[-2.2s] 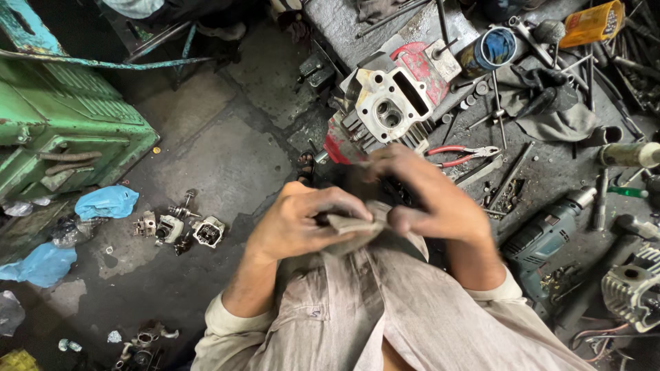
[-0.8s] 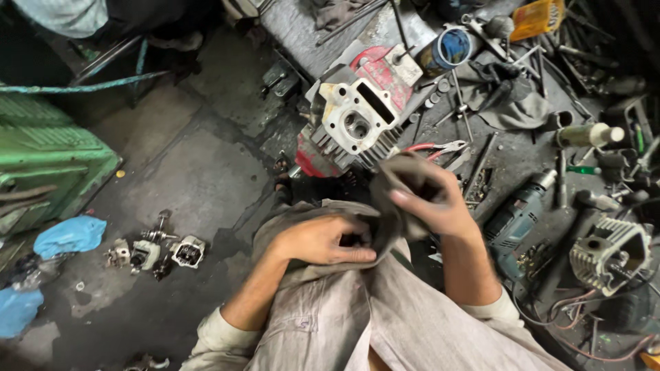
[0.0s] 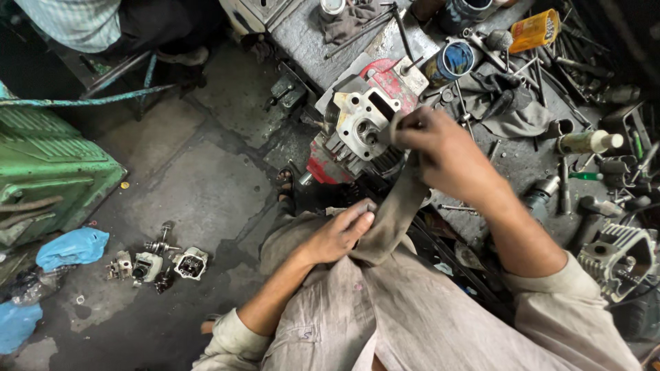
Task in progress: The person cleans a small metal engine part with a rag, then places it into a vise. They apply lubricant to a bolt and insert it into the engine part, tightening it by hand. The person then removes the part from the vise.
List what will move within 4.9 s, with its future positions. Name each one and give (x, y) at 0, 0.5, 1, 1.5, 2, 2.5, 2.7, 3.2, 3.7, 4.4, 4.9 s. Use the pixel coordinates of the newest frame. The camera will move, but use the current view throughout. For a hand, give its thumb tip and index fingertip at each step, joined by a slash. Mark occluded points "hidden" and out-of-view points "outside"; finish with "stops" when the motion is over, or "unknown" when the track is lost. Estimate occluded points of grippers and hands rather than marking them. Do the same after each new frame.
grey-brown rag: (397, 206) (391, 208) (395, 221) (399, 219) (400, 216) (388, 197) (383, 139) (307, 188) (348, 216) (397, 156) (388, 163)
left hand: (369, 218)/(374, 207) (370, 219)/(372, 204) (387, 217)/(392, 211) (384, 225)/(384, 230) (386, 219)/(390, 217) (363, 224)/(372, 227) (349, 215)/(359, 218) (291, 198)/(310, 163) (305, 199)/(326, 178) (316, 188)/(326, 180) (315, 182)/(325, 176)
right hand: (427, 162)/(397, 144) (417, 169)/(385, 140) (394, 157)/(373, 128) (406, 170)/(384, 134) (410, 157)/(389, 134) (394, 150)/(383, 125) (397, 171)/(382, 143) (321, 219)/(313, 201) (372, 251)/(369, 241) (399, 159)/(398, 154) (406, 173)/(397, 165)

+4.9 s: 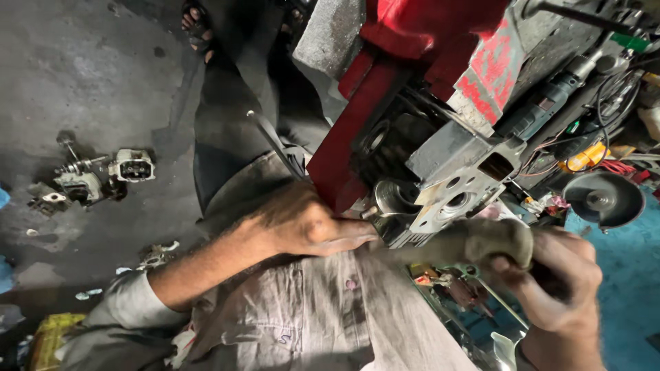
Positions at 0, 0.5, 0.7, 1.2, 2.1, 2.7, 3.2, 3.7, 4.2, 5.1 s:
grey-brown rag: (480, 242) (427, 287) (433, 292) (496, 294) (518, 269) (584, 281) (488, 239) (479, 210) (551, 301) (618, 204)
left hand: (354, 240)/(369, 234) (367, 263)/(374, 245) (399, 320)/(416, 271) (504, 332)/(490, 325) (489, 291)/(484, 256) (495, 301)/(482, 278) (477, 292)/(464, 269) (464, 312)/(460, 299) (457, 314)/(453, 301) (413, 307)/(410, 291)
right hand: (510, 266)/(502, 262) (465, 321)/(448, 315) (433, 314)/(430, 299) (495, 302)/(503, 293) (534, 292)/(520, 273) (535, 267)/(512, 252) (500, 260)/(508, 240) (521, 224)/(486, 200) (504, 289)/(519, 263) (533, 239)/(518, 229)

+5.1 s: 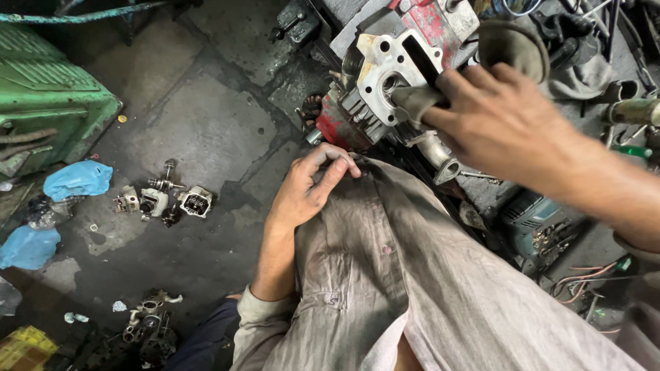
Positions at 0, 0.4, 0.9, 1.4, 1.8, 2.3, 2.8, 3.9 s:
grey-brown rag: (495, 62) (416, 103) (413, 133) (504, 201) (565, 250) hidden hidden hidden
metal engine cylinder head: (392, 80) (392, 80) (392, 80) (392, 80) (392, 80) (392, 80) (391, 86) (435, 161)
steel vise handle: (311, 134) (311, 134) (311, 134) (311, 134) (311, 134) (311, 134) (312, 137) (327, 145)
left hand: (347, 162)/(351, 164) (316, 168)/(322, 169) (289, 164)/(298, 169) (460, 218)/(479, 183) (464, 232)/(475, 216) (319, 145)/(291, 92) (333, 116)/(318, 107) (272, 137)/(271, 135)
right hand: (455, 124)/(441, 112) (428, 155)/(445, 109) (415, 119)/(422, 109) (506, 234)/(504, 209) (655, 258)/(644, 223) (484, 150)/(474, 121) (423, 162)/(410, 135) (456, 226)/(467, 200)

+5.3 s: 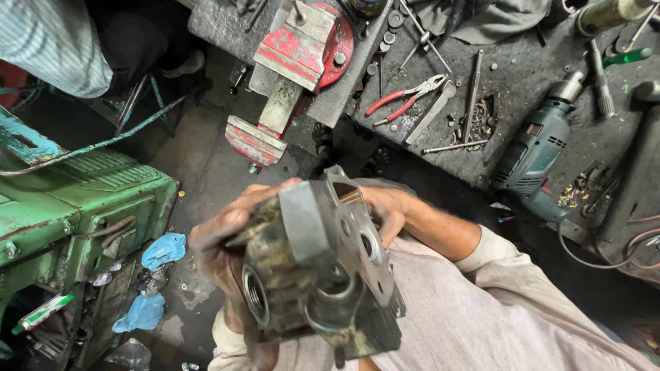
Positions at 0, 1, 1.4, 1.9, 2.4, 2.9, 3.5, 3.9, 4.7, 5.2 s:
metal engine cylinder head: (315, 263) (321, 297) (312, 273) (278, 122) (272, 117) (272, 107) stops
steel vise handle: (255, 168) (255, 168) (255, 168) (257, 168) (259, 167) (261, 167) (267, 180) (268, 171) (247, 167) (250, 165)
left hand: (254, 318)/(237, 221) (255, 312)/(246, 262) (249, 367)/(231, 232) (217, 160)/(200, 105) (206, 127)/(199, 94) (242, 162)/(270, 160) (353, 185)/(335, 174) (342, 160)/(341, 162) (216, 122)/(208, 112) (242, 116)/(240, 107)
right hand: (382, 252)/(337, 231) (374, 263)/(342, 244) (380, 260)/(337, 231) (338, 181)/(326, 159) (333, 169)/(326, 149) (323, 160)/(318, 142) (322, 158)/(319, 136) (320, 158)/(316, 133) (318, 147)/(319, 128) (397, 55)/(404, 42)

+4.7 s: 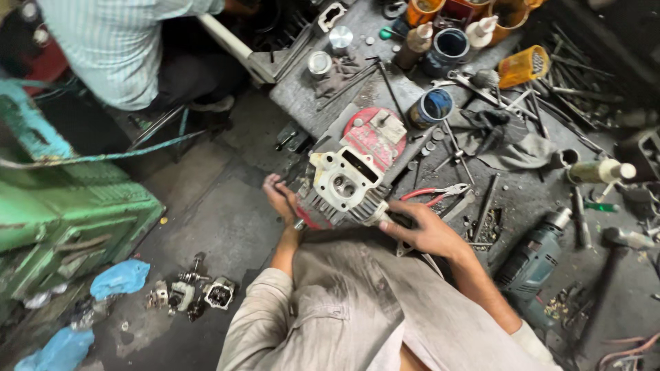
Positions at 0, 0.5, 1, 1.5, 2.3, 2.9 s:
bolt-like steel engine valve: hidden hidden (446, 157) (343, 190) (336, 189) (336, 192)
left hand: (274, 176)/(269, 166) (298, 177)/(296, 167) (323, 262)/(312, 258) (342, 222)/(348, 230) (349, 220)/(347, 215) (346, 221)/(347, 207)
right hand: (384, 227)/(383, 210) (454, 170)/(461, 161) (447, 156)/(455, 154) (349, 189)/(349, 168) (363, 207)/(338, 187) (347, 208)/(335, 191)

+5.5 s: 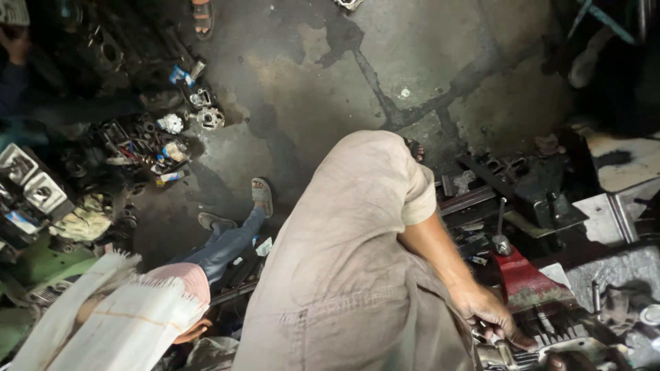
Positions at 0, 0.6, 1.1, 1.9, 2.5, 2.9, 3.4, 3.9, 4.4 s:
left hand: (561, 325)/(541, 331) (529, 325)/(509, 313) (413, 225)/(406, 213) outside outside outside outside stops

